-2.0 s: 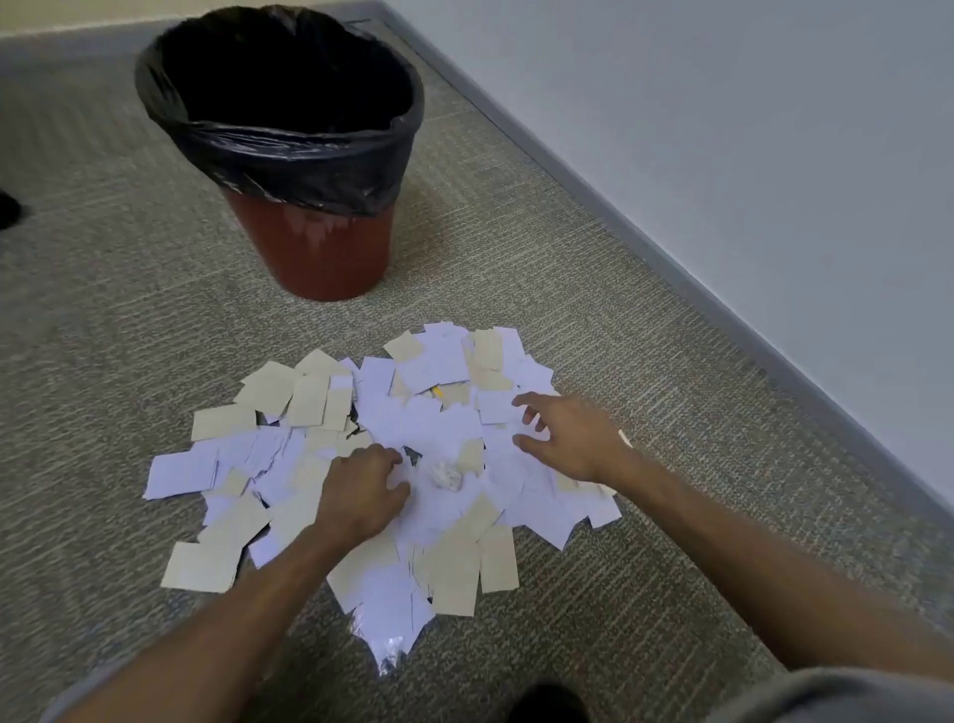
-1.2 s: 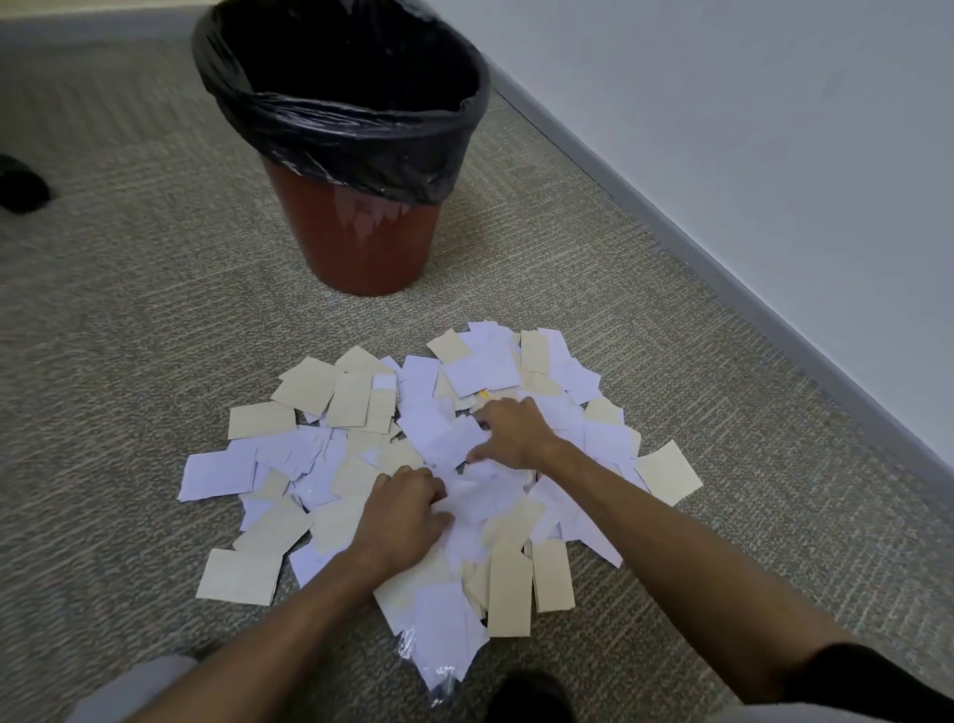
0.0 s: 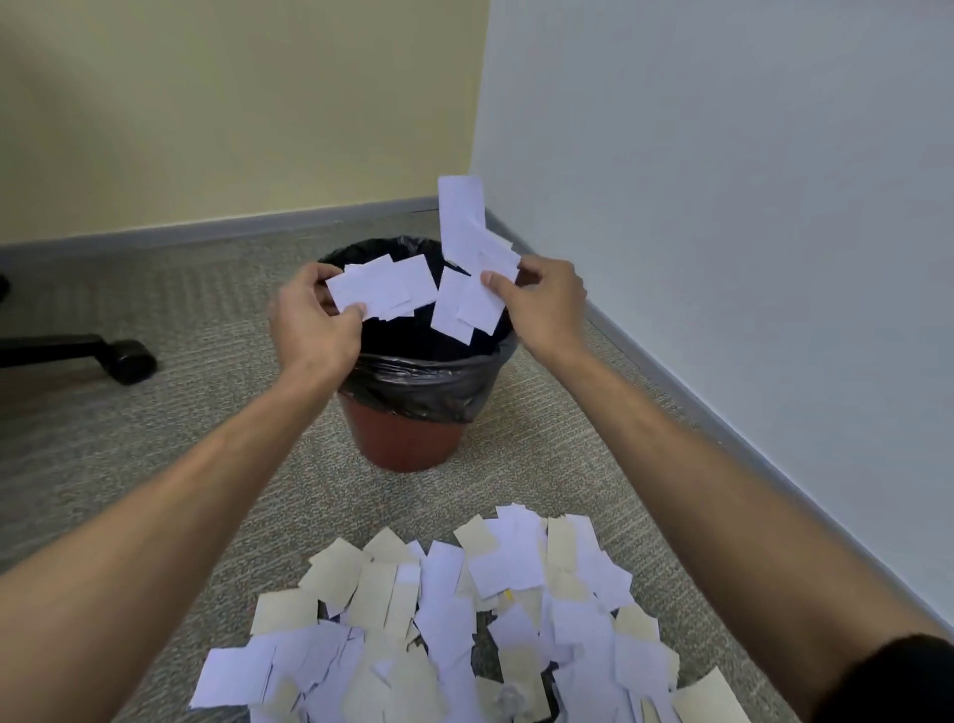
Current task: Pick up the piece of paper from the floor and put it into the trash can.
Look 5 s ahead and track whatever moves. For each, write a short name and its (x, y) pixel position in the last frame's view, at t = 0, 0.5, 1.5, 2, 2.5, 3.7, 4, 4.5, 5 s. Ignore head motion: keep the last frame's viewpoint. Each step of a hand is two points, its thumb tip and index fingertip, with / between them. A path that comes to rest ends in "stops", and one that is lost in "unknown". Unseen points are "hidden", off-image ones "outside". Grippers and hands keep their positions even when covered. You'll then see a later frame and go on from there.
small bunch of white and beige paper scraps: hidden hidden outside outside outside (446, 493) (402, 318) hidden hidden
beige scraps with crumpled white paper: (511, 698) (511, 698) (516, 692) (539, 719) outside (546, 476) (486, 300) hidden hidden
left hand: (358, 302)/(336, 272) (394, 331)/(382, 327) outside/(484, 681) outside outside (430, 487)/(426, 479) (389, 321)/(381, 336) (412, 425)/(392, 381) outside
right hand: (481, 272)/(489, 269) (499, 302)/(496, 310) outside/(508, 673) outside/(540, 711) outside (554, 492)/(561, 485) (492, 315)/(497, 295) (454, 378)/(497, 327) outside/(502, 705)

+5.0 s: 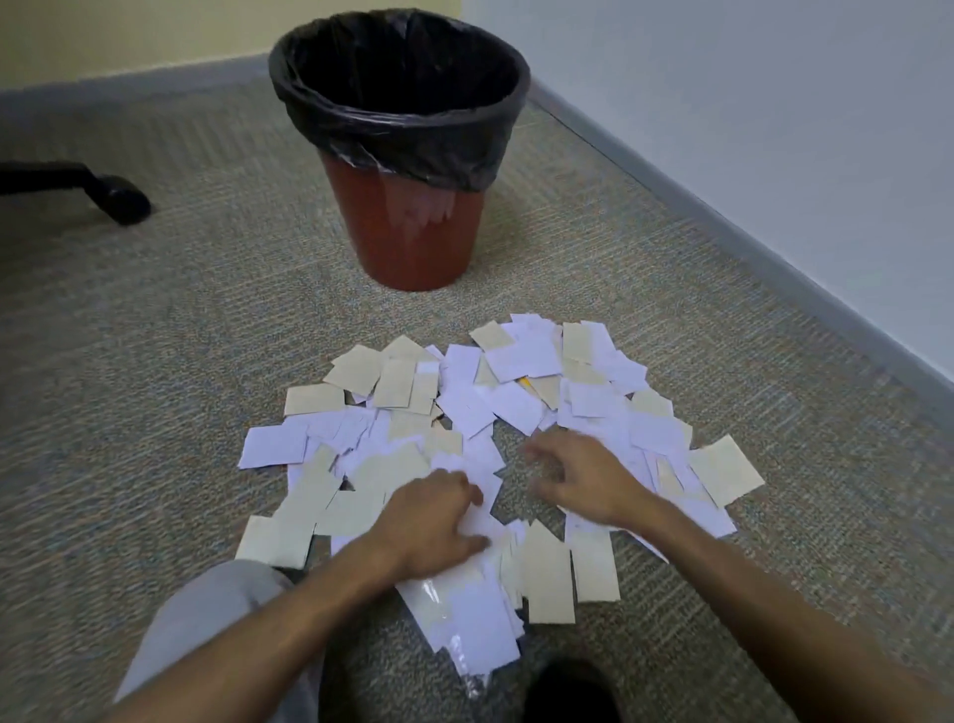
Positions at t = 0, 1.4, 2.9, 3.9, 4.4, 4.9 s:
bunch of white paper scraps: (471, 596) (488, 589) (473, 498) outside hidden hidden
bunch of beige and white paper scraps: (546, 571) (605, 546) (579, 479) outside hidden hidden
left hand: (491, 536)/(483, 490) (506, 574)/(528, 509) (483, 487)/(459, 492) outside (339, 7)/(330, 38) (386, 420)/(375, 404)
right hand: (528, 483)/(523, 450) (613, 535)/(617, 523) (582, 462)/(604, 435) outside (459, 44)/(462, 76) (450, 396)/(457, 380)

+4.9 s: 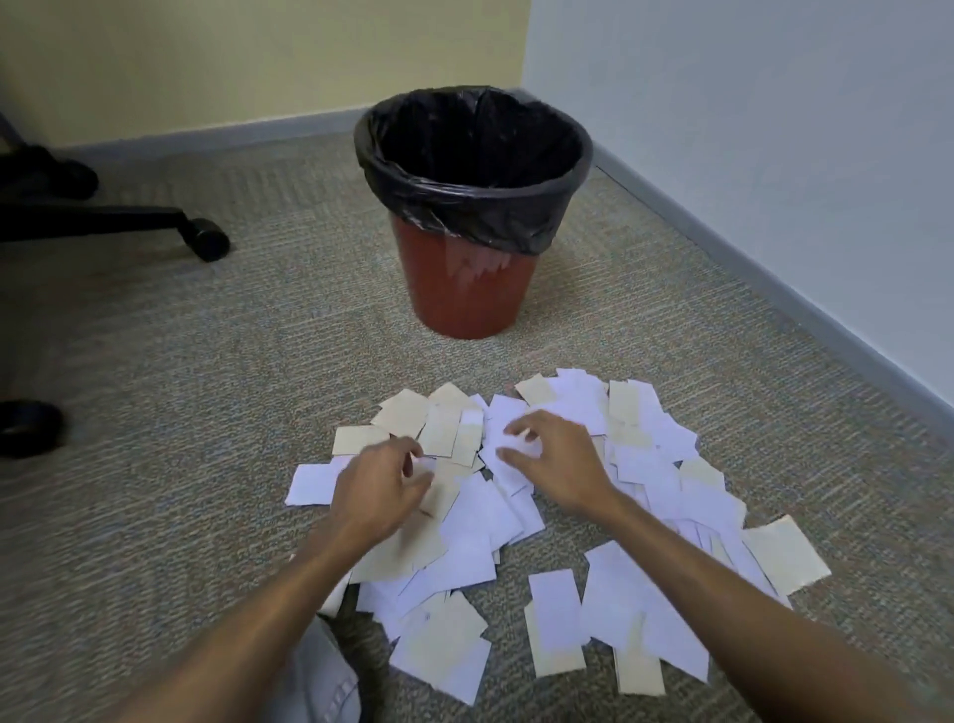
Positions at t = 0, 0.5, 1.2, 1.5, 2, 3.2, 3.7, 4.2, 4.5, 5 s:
bunch of beige and white paper scraps: (402, 540) (415, 521) (409, 529) (406, 527) (414, 476) (462, 204) hidden hidden hidden hidden
bunch of white paper scraps: (489, 514) (474, 511) (505, 502) (494, 510) (530, 464) (585, 157) (496, 178) hidden hidden hidden
left hand: (432, 473)/(422, 455) (432, 535)/(439, 474) (432, 563)/(388, 504) (410, 556)/(397, 536) (391, 476)/(396, 481) (438, 184)/(427, 156) (440, 97)/(419, 91) (451, 490)/(444, 470) (438, 597)/(395, 513) (419, 567)/(388, 535)
right hand: (496, 454)/(504, 438) (465, 521)/(484, 476) (511, 479)/(524, 472) (490, 520)/(521, 473) (537, 472)/(542, 461) (574, 162)/(597, 160) (522, 97)/(546, 101) (510, 465)/(518, 441) (481, 533)/(523, 477) (492, 535)/(512, 531)

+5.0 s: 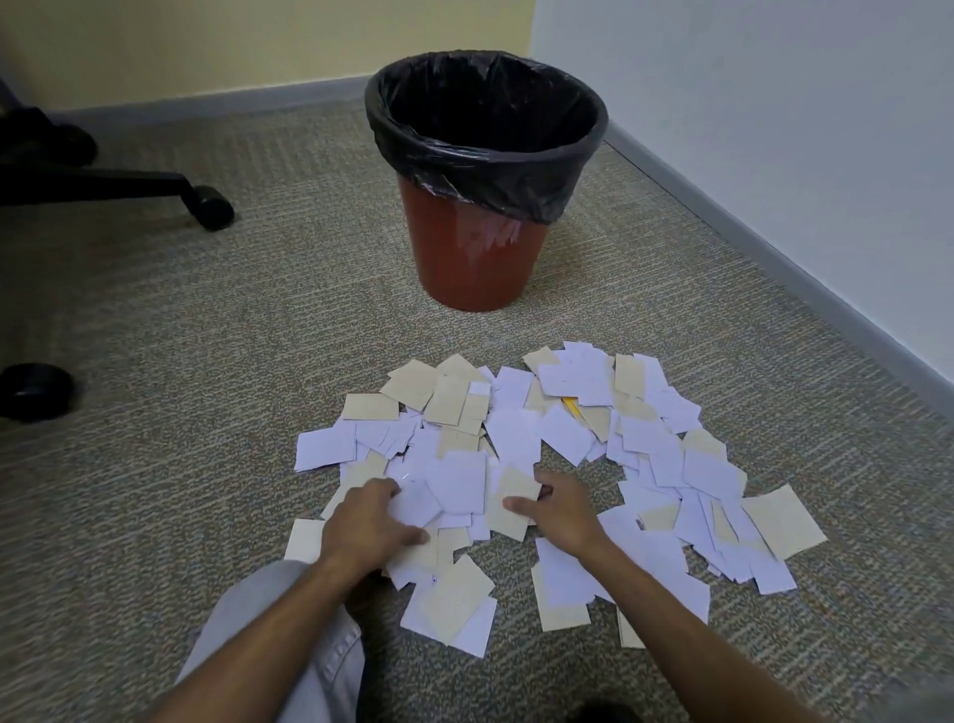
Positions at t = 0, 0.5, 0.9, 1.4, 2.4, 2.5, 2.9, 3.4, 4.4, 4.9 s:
bunch of white and beige paper scraps: (417, 507) (431, 476) (462, 498) (465, 496) (417, 534) (422, 534) (430, 529) (414, 527) (470, 73) hidden
bunch of beige and white paper scraps: (455, 599) (455, 599) (455, 599) (455, 599) (465, 606) (463, 601) (460, 600) (480, 583) (540, 68) hidden
left hand: (430, 529)/(399, 499) (427, 463)/(434, 463) (466, 485)/(459, 466) (470, 483)/(465, 470) (419, 534)/(415, 528) (421, 541)/(423, 519) (410, 545)/(430, 515) (409, 512)/(400, 510) (473, 62)/(452, 86) (483, 309)/(476, 292)
right hand: (501, 499)/(520, 497) (514, 437)/(529, 431) (501, 444)/(521, 422) (499, 447)/(511, 418) (460, 619)/(470, 555) (455, 627)/(467, 547) (453, 625)/(466, 550) (471, 582)/(481, 535) (526, 64)/(554, 78) (560, 333)/(567, 318)

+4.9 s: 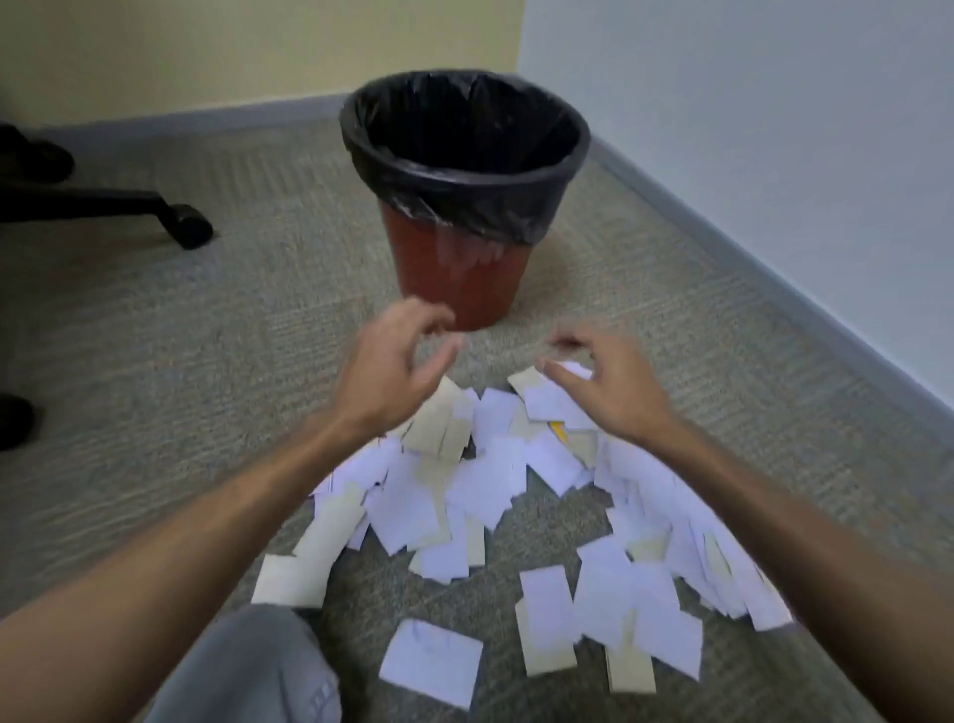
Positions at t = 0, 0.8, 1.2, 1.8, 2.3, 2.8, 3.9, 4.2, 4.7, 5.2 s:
small bunch of white paper scraps: (432, 662) (446, 667) (396, 586) (360, 547) (362, 505) (342, 489) (353, 490) (370, 494) (410, 217) hidden
bunch of white and beige paper scraps: (549, 605) (548, 634) (531, 661) (505, 626) (461, 492) (422, 510) (460, 490) (470, 478) (543, 194) (488, 151)
left hand: (459, 338)/(451, 319) (423, 664)/(442, 611) (386, 572)/(381, 567) (343, 544)/(345, 541) (352, 493)/(349, 477) (313, 479)/(326, 470) (339, 480)/(346, 469) (362, 489)/(366, 472) (407, 198)/(402, 173) (452, 120)/(440, 83)
right hand: (540, 361)/(549, 344) (536, 653)/(540, 583) (523, 688)/(518, 599) (508, 645)/(505, 618) (473, 487)/(469, 479) (406, 563)/(416, 490) (468, 476)/(485, 479) (469, 471)/(485, 473) (546, 195)/(560, 176) (521, 68)/(531, 111)

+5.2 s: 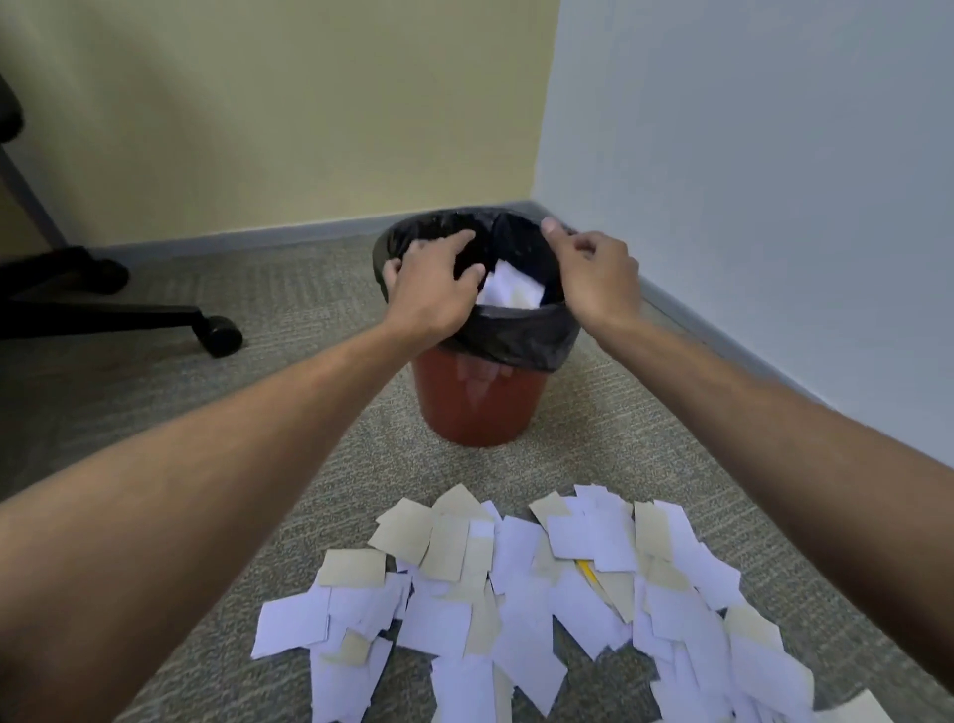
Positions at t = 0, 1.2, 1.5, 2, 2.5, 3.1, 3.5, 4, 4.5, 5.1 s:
bunch of beige paper scraps: hidden outside outside outside outside outside outside outside outside (673, 719)
left hand: (477, 262)/(467, 229) outside outside outside outside outside outside outside outside (673, 712)/(646, 704)
right hand: (543, 221)/(552, 253) outside outside outside outside outside outside outside outside outside

